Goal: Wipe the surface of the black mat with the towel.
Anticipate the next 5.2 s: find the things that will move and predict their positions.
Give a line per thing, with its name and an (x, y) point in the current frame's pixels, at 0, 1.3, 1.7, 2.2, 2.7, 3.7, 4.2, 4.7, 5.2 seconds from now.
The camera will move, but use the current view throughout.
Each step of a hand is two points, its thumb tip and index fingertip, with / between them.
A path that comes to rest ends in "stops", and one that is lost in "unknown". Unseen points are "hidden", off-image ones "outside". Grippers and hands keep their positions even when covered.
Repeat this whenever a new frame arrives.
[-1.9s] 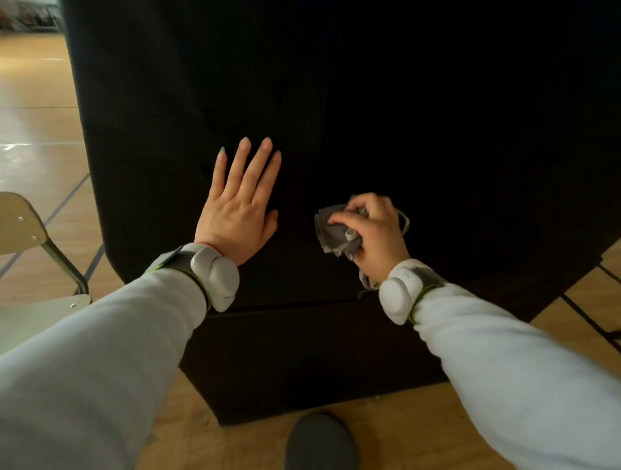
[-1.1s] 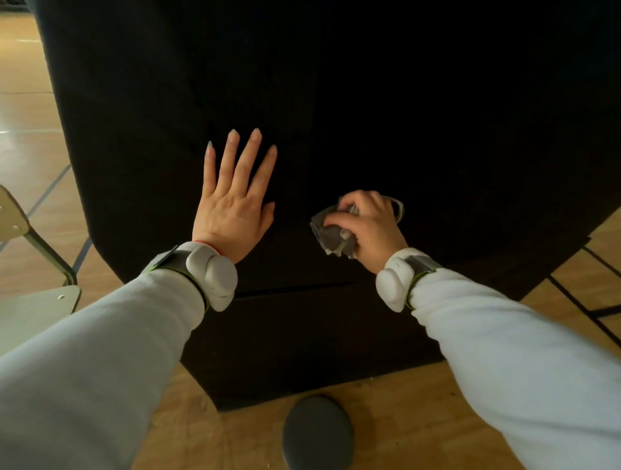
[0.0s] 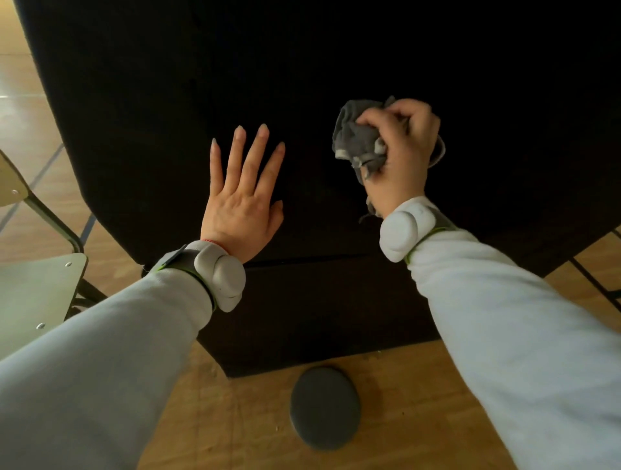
gray towel: (361, 139) (371, 155) (338, 234) (346, 215) (345, 264) (346, 256) (359, 245) (405, 121) outside
left hand: (277, 196)/(276, 140) (279, 206)/(279, 159) (282, 202)/(279, 155) (280, 202)/(279, 155) (280, 206)/(280, 157) (286, 210)/(284, 157) (269, 209)/(277, 147) (258, 90)/outside unknown
right hand: (359, 144)/(361, 122) (376, 156)/(373, 132) (337, 243)/(335, 221) (346, 225)/(346, 203) (343, 271)/(337, 256) (354, 239)/(362, 227) (361, 224)/(366, 201) (408, 86)/(427, 49) outside

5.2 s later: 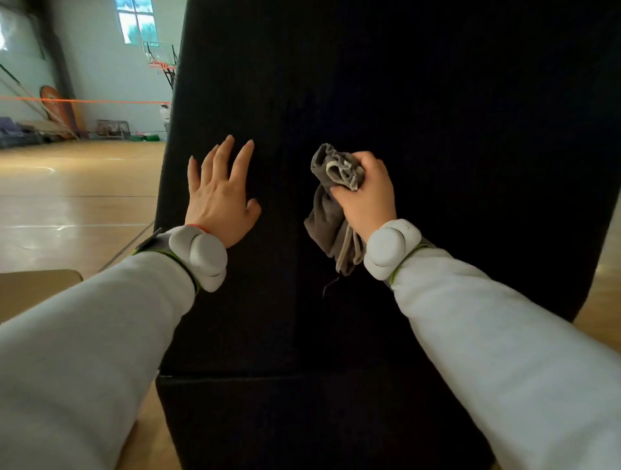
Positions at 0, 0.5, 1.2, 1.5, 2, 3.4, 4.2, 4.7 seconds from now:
gray towel: (333, 204) (330, 127) (361, 22) outside (323, 90) (298, 111) (298, 137) (289, 115)
left hand: (251, 194)/(245, 131) (244, 118)/(241, 46) (262, 56)/outside (262, 54)/outside (259, 59)/outside (247, 57)/outside (250, 96)/(241, 45) (249, 96)/(241, 45)
right hand: (335, 183)/(343, 163) (334, 97)/(343, 77) outside outside (328, 68)/(309, 43) (303, 95)/(286, 89) (303, 117)/(287, 108) (285, 121)/(276, 104)

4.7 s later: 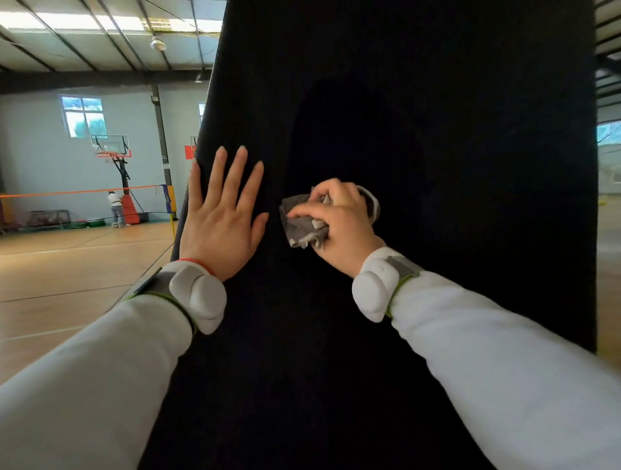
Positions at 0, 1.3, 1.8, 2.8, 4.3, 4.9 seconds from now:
gray towel: (307, 222) (310, 191) (316, 271) (305, 270) (308, 258) (313, 236)
left hand: (262, 208)/(252, 160) (257, 234)/(251, 188) (252, 249)/(246, 203) (253, 250)/(247, 204) (250, 277)/(245, 230) (249, 288)/(244, 240)
right hand: (302, 228)/(292, 213) (315, 216)/(304, 182) (325, 267)/(305, 247) (309, 294)/(292, 252) (307, 279)/(299, 242) (312, 256)/(305, 221)

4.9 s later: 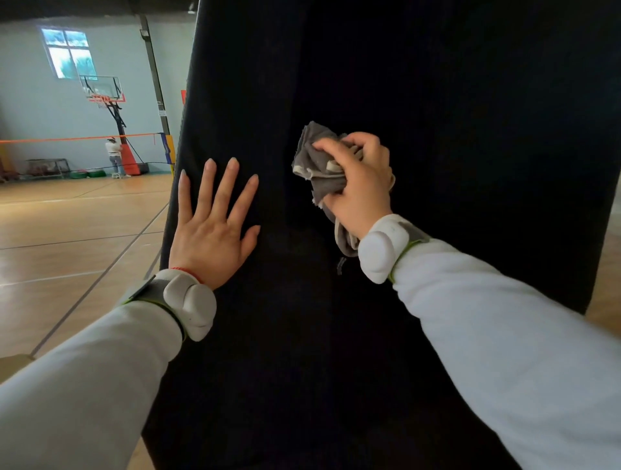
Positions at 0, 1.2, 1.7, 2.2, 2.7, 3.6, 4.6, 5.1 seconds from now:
gray towel: (322, 168) (314, 298) (320, 232) (319, 252) (307, 297) (313, 283) (305, 282) (312, 315)
left hand: (256, 221)/(249, 170) (253, 245)/(249, 197) (255, 245)/(252, 198) (254, 264)/(247, 219) (257, 266)/(247, 219) (254, 267)/(246, 220) (256, 297)/(254, 255) (252, 323)/(256, 283)
right hand: (321, 190)/(314, 151) (313, 291)/(302, 275) (314, 236)/(311, 217) (324, 249)/(311, 230) (305, 302)/(296, 287) (316, 272)/(305, 252) (302, 293)/(299, 273) (313, 323)/(307, 299)

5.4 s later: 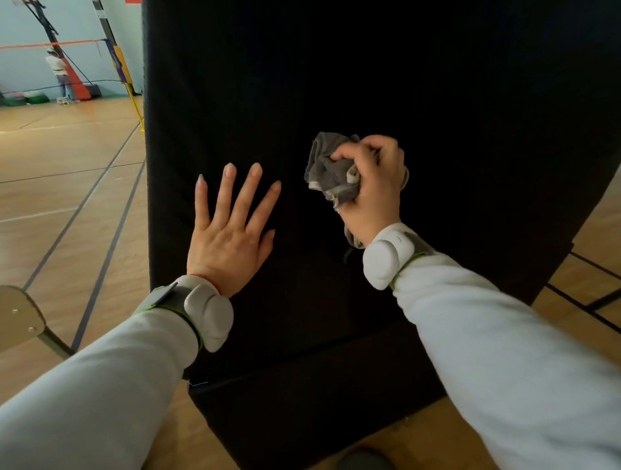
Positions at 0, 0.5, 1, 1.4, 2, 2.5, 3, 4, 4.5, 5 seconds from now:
gray towel: (335, 172) (334, 268) (325, 238) (335, 251) (323, 290) (316, 262) (338, 234) (321, 288) (332, 251) (321, 311)
left hand: (271, 225)/(273, 176) (271, 225)/(273, 175) (272, 232)/(274, 186) (273, 250)/(275, 204) (276, 257)/(274, 214) (275, 266)/(274, 224) (274, 265)/(274, 223) (278, 282)/(277, 240) (275, 279)/(278, 239) (279, 289)/(282, 250)
right hand: (332, 183)/(334, 154) (332, 274)/(328, 248) (323, 249)/(324, 225) (342, 251)/(336, 224) (320, 297)/(321, 277) (314, 273)/(315, 251) (336, 241)/(335, 221) (319, 303)/(321, 281) (336, 258)/(337, 235) (324, 325)/(322, 303)

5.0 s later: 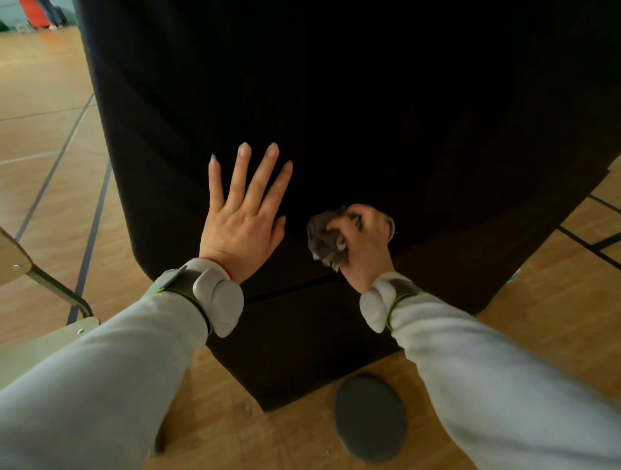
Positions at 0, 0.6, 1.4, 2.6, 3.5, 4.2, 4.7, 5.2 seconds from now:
gray towel: (330, 239) (333, 218) (344, 228) (356, 267) (346, 273) (417, 98) outside hidden
left hand: (281, 210)/(284, 159) (275, 219)/(281, 172) (281, 225)/(285, 178) (279, 227)/(284, 177) (273, 236)/(286, 183) (248, 106)/outside unknown
right hand: (333, 255)/(331, 230) (336, 231)/(336, 208) (351, 247)/(347, 216) (360, 256)/(358, 235) (357, 260)/(346, 241) (430, 64)/(435, 17) outside unknown

